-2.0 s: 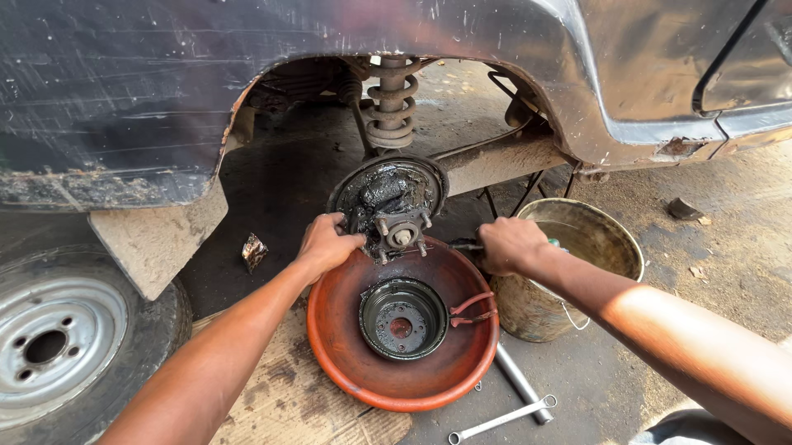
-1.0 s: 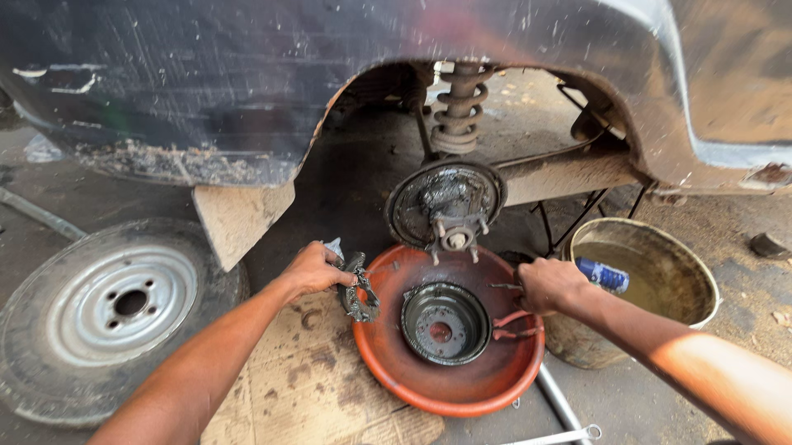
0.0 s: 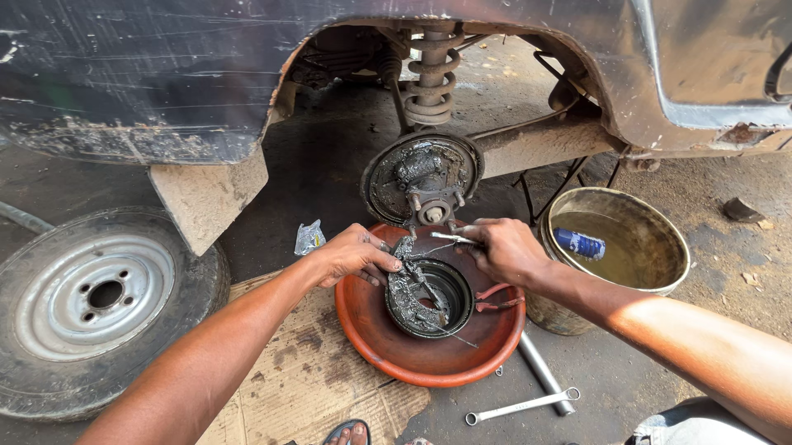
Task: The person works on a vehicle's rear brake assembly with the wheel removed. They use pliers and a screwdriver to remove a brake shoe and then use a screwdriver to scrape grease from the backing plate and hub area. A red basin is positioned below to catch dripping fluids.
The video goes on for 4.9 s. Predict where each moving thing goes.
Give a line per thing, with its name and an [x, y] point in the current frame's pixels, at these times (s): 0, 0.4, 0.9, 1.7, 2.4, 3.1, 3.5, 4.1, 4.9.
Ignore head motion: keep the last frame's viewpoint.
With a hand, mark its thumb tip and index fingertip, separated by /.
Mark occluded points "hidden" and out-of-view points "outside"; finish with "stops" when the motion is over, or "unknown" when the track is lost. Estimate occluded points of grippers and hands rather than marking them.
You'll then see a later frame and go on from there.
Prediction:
greasy curved brake shoe: [406, 292] [409, 292] [388, 283] [395, 261] [397, 261] [399, 254] [404, 259] [413, 270] [414, 259]
green-handled screwdriver: [465, 239] [467, 233] [506, 241] [461, 271] [461, 255] [477, 238] [468, 236] [459, 238] [467, 236]
left hand: [399, 264]/[396, 265] [395, 265]/[397, 263] [378, 258]/[372, 257] [378, 240]/[376, 244] [375, 243]/[360, 236] [377, 237]/[379, 240] [382, 242]/[382, 246] [391, 252]/[391, 249] [391, 247]/[394, 234]
right hand: [464, 250]/[455, 235] [476, 245]/[459, 241] [502, 260]/[522, 247] [451, 297]/[456, 288] [463, 269]/[465, 262] [464, 256]/[465, 247] [468, 252]/[467, 246] [465, 251]/[457, 249] [483, 247]/[466, 236]

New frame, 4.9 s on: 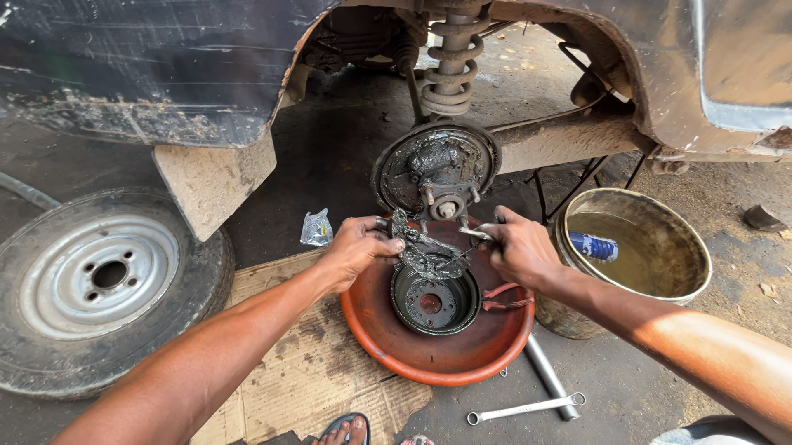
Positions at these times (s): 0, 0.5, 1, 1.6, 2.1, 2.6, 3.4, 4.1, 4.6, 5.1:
greasy curved brake shoe: [423, 257] [426, 244] [425, 241] [425, 247] [427, 245] [428, 245] [421, 248] [421, 266] [431, 267] [431, 262]
green-handled screwdriver: [480, 235] [477, 253] [469, 253] [467, 266] [519, 243] [527, 238] [470, 240] [538, 214] [477, 248] [472, 239]
left hand: [400, 243]/[404, 230] [414, 249]/[410, 236] [420, 249]/[415, 235] [414, 248]/[413, 229] [416, 250]/[413, 234] [414, 251]/[412, 235] [400, 237]/[397, 221] [406, 256]/[404, 245] [413, 253]/[412, 241] [418, 247]/[416, 241]
right hand: [497, 247]/[479, 234] [483, 261]/[486, 246] [471, 273]/[479, 272] [464, 273]/[457, 259] [531, 238]/[545, 250] [544, 248]/[547, 246] [479, 251]/[472, 239] [536, 220]/[550, 228] [455, 274]/[454, 265] [455, 269]/[459, 256]

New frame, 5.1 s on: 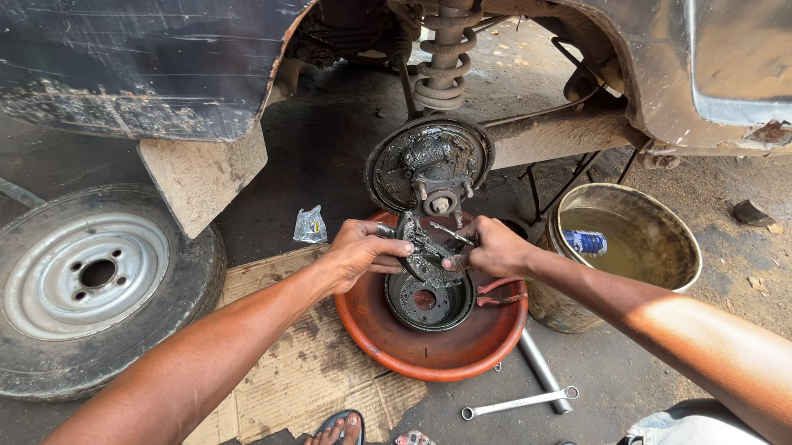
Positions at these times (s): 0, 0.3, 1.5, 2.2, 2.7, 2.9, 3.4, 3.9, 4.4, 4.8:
greasy curved brake shoe: [421, 262] [414, 251] [419, 264] [425, 258] [415, 259] [422, 254] [422, 250] [404, 258] [390, 271] [410, 277]
green-handled screwdriver: [462, 239] [454, 234] [453, 238] [457, 224] [452, 227] [450, 223] [458, 219] [479, 212] [468, 225] [468, 233]
left hand: [408, 247]/[406, 241] [406, 240]/[403, 235] [414, 246]/[411, 249] [411, 233]/[413, 235] [411, 238]/[407, 241] [417, 236]/[413, 242] [415, 233]/[411, 239] [388, 237]/[388, 241] [383, 242]/[379, 249] [398, 250]/[398, 254]
right hand: [444, 268]/[449, 256] [438, 260]/[445, 237] [446, 259]/[463, 250] [440, 244]/[453, 248] [441, 252]/[457, 238] [441, 246]/[453, 236] [436, 246]/[447, 237] [455, 235]/[462, 240] [459, 246]/[474, 246] [448, 263]/[454, 252]

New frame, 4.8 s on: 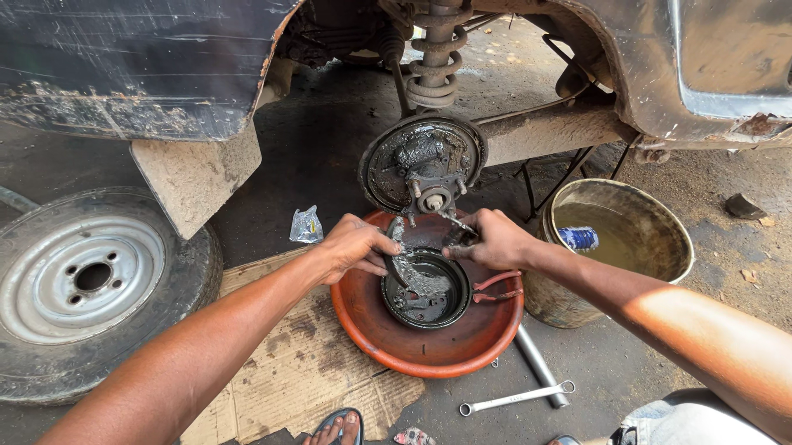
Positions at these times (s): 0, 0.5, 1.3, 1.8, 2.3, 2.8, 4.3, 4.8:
greasy curved brake shoe: [408, 272] [422, 266] [422, 305] stops
green-handled screwdriver: [465, 227] [439, 248] [477, 267] [526, 217] [517, 226] [500, 177] [466, 178] [473, 180]
left hand: [396, 245]/[397, 249] [407, 247]/[409, 243] [391, 281]/[374, 252] [372, 271]/[365, 249] [380, 225]/[372, 206] [403, 174]/[398, 140] [402, 177]/[409, 148] [396, 170]/[413, 159]
right hand: [446, 258]/[452, 247] [430, 265]/[426, 238] [482, 282]/[490, 272] [533, 224]/[549, 217] [526, 240]/[520, 221] [488, 189]/[491, 169] [470, 190]/[452, 167] [475, 192]/[462, 170]

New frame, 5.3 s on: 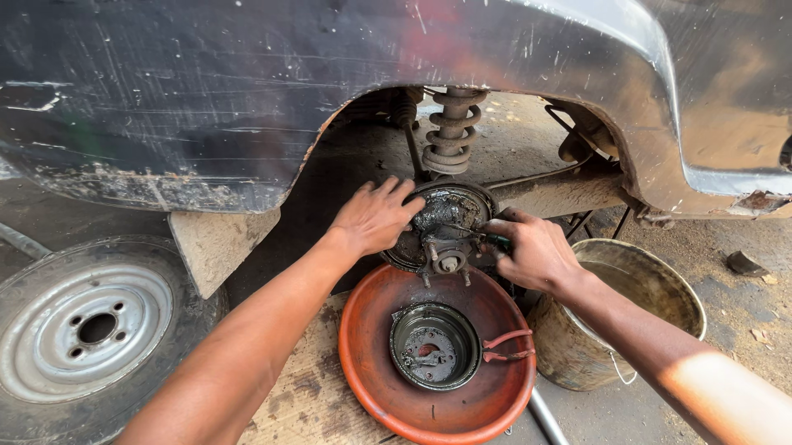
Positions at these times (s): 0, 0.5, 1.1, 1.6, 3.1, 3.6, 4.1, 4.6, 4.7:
green-handled screwdriver: [494, 240] [493, 238] [490, 237] [492, 236] [497, 232] [482, 239] [479, 235] [454, 241] [467, 235]
left hand: [396, 222]/[413, 203] [396, 220]/[408, 217] [420, 213]/[397, 210] [423, 216]/[396, 226] [404, 217]/[402, 220] [404, 218]/[402, 219] [406, 219]/[399, 208] [410, 222]/[400, 207] [417, 225]/[397, 210]
right hand: [494, 251]/[485, 228] [491, 249]/[482, 228] [489, 251]/[482, 226] [490, 249]/[481, 227] [486, 237]/[485, 220] [486, 252]/[469, 236] [489, 258]/[471, 237] [464, 261]/[438, 243] [477, 261]/[456, 238]

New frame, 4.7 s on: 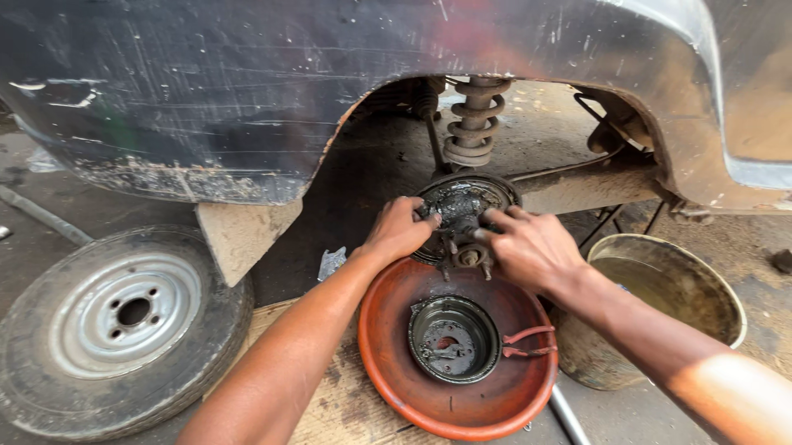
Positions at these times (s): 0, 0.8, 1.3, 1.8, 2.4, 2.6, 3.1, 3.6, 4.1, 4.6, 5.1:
green-handled screwdriver: [488, 229] [494, 226] [464, 231] [464, 222] [464, 221] [465, 220] [506, 238] [523, 233] [514, 237] [525, 240] [531, 237]
small black wheel cylinder piston: [432, 215] [428, 216] [426, 214] [432, 216] [429, 213] [428, 213] [430, 209] [432, 204] [427, 169] [375, 231] hidden
left hand: [437, 218]/[417, 202] [435, 225]/[422, 215] [433, 223]/[421, 207] [431, 229]/[419, 220] [410, 222]/[418, 211] [408, 221]/[417, 212] [411, 220]/[426, 200] [412, 212]/[422, 201] [404, 173]/[416, 153] [357, 239]/[371, 219] [364, 223]/[346, 187]
right hand: [498, 255]/[476, 232] [504, 244]/[489, 223] [481, 246]/[472, 234] [470, 251]/[468, 240] [461, 251]/[456, 228] [464, 247]/[462, 227] [512, 249]/[501, 226] [526, 246]/[515, 225] [512, 253]/[506, 231] [525, 254]/[513, 231] [525, 253]/[519, 229]

